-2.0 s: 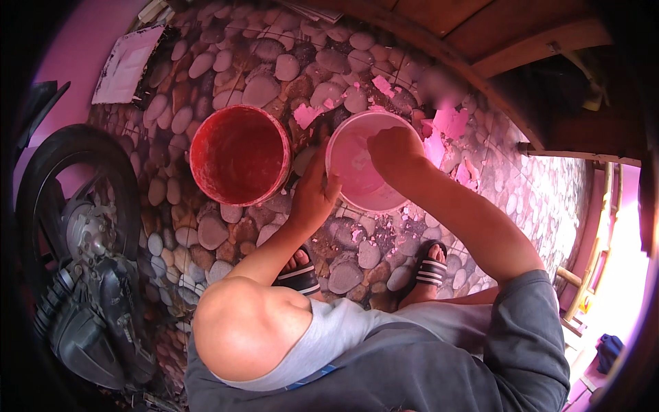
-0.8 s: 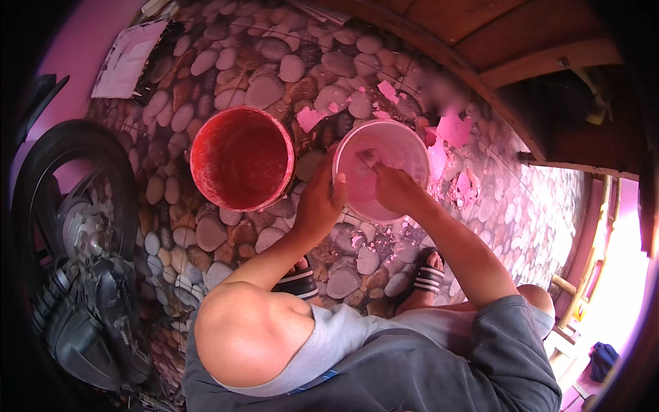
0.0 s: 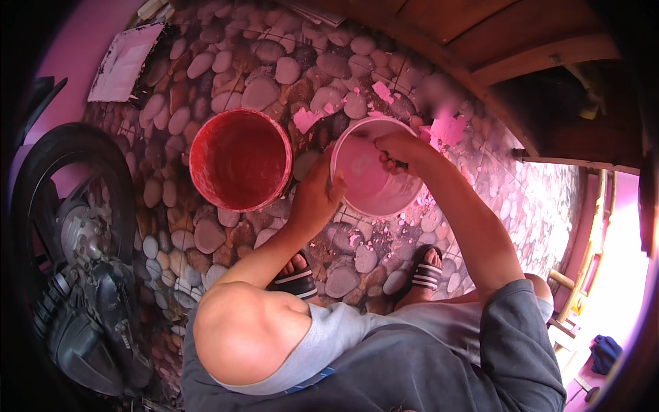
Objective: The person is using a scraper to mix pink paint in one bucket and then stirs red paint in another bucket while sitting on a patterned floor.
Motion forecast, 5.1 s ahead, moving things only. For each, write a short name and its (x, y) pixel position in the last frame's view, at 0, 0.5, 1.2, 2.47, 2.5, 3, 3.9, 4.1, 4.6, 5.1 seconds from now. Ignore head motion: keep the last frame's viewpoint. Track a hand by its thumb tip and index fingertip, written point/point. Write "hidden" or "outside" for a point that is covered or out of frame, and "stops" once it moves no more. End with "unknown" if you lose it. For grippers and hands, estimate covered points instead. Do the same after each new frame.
white plastic bucket with pink paint residue: (377, 166) (381, 162) (376, 163) (360, 170) (361, 166) (368, 165) (377, 160) (371, 160) (370, 160) (366, 163)
metal paint scraper with dark handle: (383, 150) (368, 149) (379, 158) (421, 122) (422, 120) (539, 116) (433, 104) (500, 91) (508, 111) (542, 155)
left hand: (341, 177)/(336, 147) (345, 176)/(336, 147) (341, 176)/(334, 148) (356, 227)/(318, 165) (356, 225)/(315, 161) (361, 211)/(323, 158) (373, 206)/(331, 149) (371, 209)/(328, 150) stops
right hand: (377, 147)/(365, 146) (370, 156)/(363, 155) (389, 174)/(386, 163) (413, 128)/(399, 128) (413, 127)/(401, 127) (530, 87)/(524, 124) (394, 89)/(393, 101) (438, 58)/(443, 89) (463, 69)/(447, 107) (513, 105)/(491, 143)

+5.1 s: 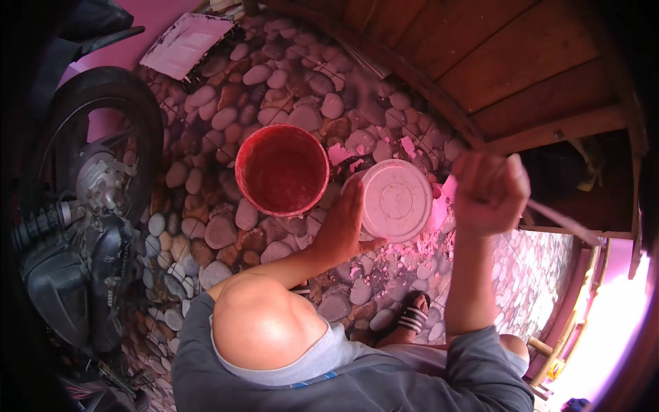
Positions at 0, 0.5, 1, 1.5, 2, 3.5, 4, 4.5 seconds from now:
metal paint scraper with dark handle: (531, 204) (530, 210) (483, 191) (445, 190) (450, 189) (467, 175) (481, 156) (486, 188)
right hand: (516, 167)/(496, 194) (486, 172)/(471, 195) (460, 169)/(453, 183) (443, 174)/(436, 180) (441, 173)/(432, 186) (440, 151)/(438, 180) (449, 132)/(440, 151) (467, 163)/(462, 186)

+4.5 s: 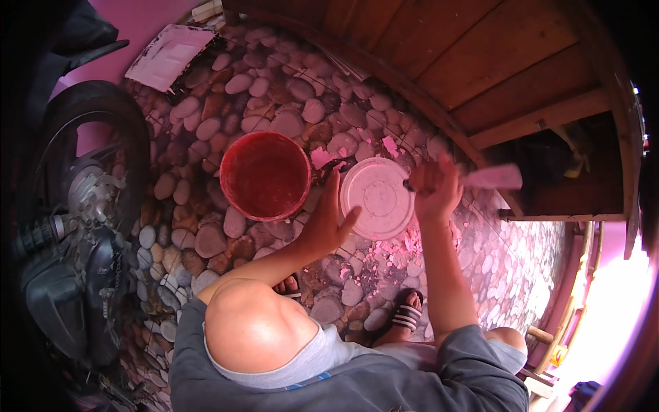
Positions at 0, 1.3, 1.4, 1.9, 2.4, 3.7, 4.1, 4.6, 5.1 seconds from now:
metal paint scraper with dark handle: (464, 180) (447, 170) (438, 178) (512, 206) (443, 197) (430, 196) (396, 193) (512, 170) (520, 146)
left hand: (360, 214)/(335, 175) (351, 193)/(341, 169) (352, 192)/(341, 168) (349, 192)/(336, 169) (352, 192)/(340, 168) (345, 190)/(342, 169) stops
right hand: (443, 158)/(440, 180) (439, 148)/(425, 167) (427, 158)/(423, 175) (491, 164)/(479, 185) (418, 178)/(423, 205) (399, 176)/(405, 203) (373, 175)/(373, 194) (487, 134)/(470, 164) (507, 108)/(493, 143)

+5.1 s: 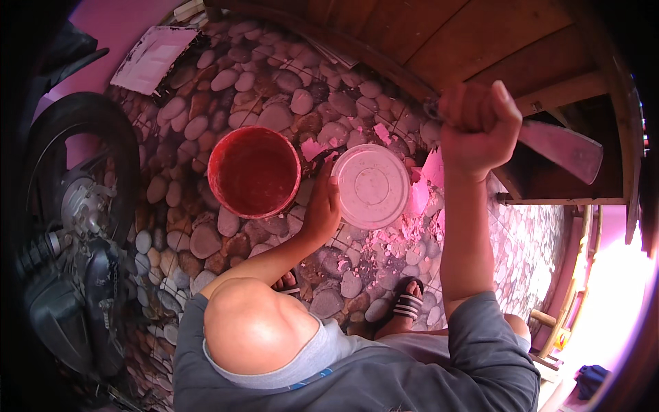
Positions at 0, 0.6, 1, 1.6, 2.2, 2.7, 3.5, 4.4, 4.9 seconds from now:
white plastic bucket with pink paint residue: (370, 186) (375, 185) (366, 174) (369, 183) (376, 180) (366, 188) (370, 212) (375, 206) (375, 208)
metal paint scraper with dark handle: (518, 130) (431, 181) (425, 161) (423, 166) (435, 183) (430, 175) (363, 223) (365, 213) (372, 210)
left hand: (335, 183)/(331, 161) (341, 177)/(337, 157) (326, 157)/(330, 146) (340, 180)/(343, 165) (346, 265)/(344, 234) (333, 230)/(317, 203) (333, 214)/(327, 221) (353, 238)/(352, 241) (354, 243)/(355, 246)
right hand: (502, 90)/(489, 127) (410, 174)/(402, 186) (410, 155)/(410, 169) (422, 157)/(412, 167) (433, 175)/(416, 175) (416, 181)/(418, 185) (377, 241)/(369, 224) (371, 230)/(365, 211) (377, 230)/(374, 214)

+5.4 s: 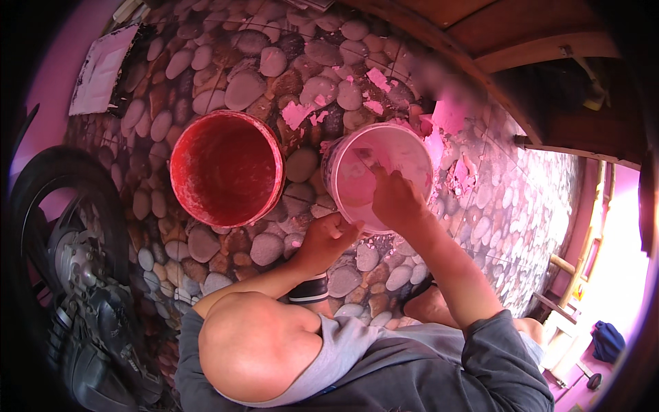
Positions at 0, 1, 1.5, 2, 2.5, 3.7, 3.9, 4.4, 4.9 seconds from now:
metal paint scraper with dark handle: (375, 167) (370, 165) (373, 164) (372, 165) (372, 170) (364, 168) stops
left hand: (361, 226)/(363, 226) (361, 227)/(364, 224) (363, 225)/(366, 222) (342, 199)/(334, 205) (353, 201)/(340, 202) (338, 189)/(328, 195) (340, 190)/(328, 197) (342, 192)/(330, 198) (347, 196)/(335, 203)
right hand: (380, 190)/(382, 172) (373, 190)/(372, 164) (379, 190)/(380, 168) (378, 191)/(376, 166) (371, 198)/(375, 170) (372, 192)/(370, 174) (372, 193)/(368, 174) (372, 191)/(363, 169) (372, 194)/(372, 183)

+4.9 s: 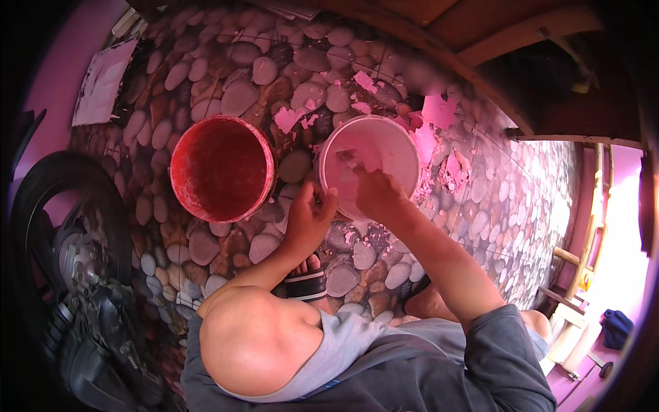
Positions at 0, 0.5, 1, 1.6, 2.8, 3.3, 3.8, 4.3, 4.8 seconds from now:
metal paint scraper with dark handle: (356, 166) (356, 165) (355, 165) (361, 158) (362, 156) (362, 152) (357, 150) (351, 135) (355, 145)
left hand: (337, 190)/(327, 199) (336, 194)/(325, 203) (340, 195)/(328, 202) (334, 192)/(321, 189) (330, 176)/(320, 155) (330, 183)/(314, 149) (333, 184)/(320, 153) (333, 184)/(322, 146) (332, 184)/(317, 149)
right hand: (365, 190)/(365, 180) (362, 187)/(359, 168) (360, 189)/(360, 181) (366, 180)/(368, 168) (367, 173)/(368, 166) (367, 170)/(368, 162) (365, 169)/(363, 155) (362, 143)/(352, 137) (366, 164)/(358, 149)

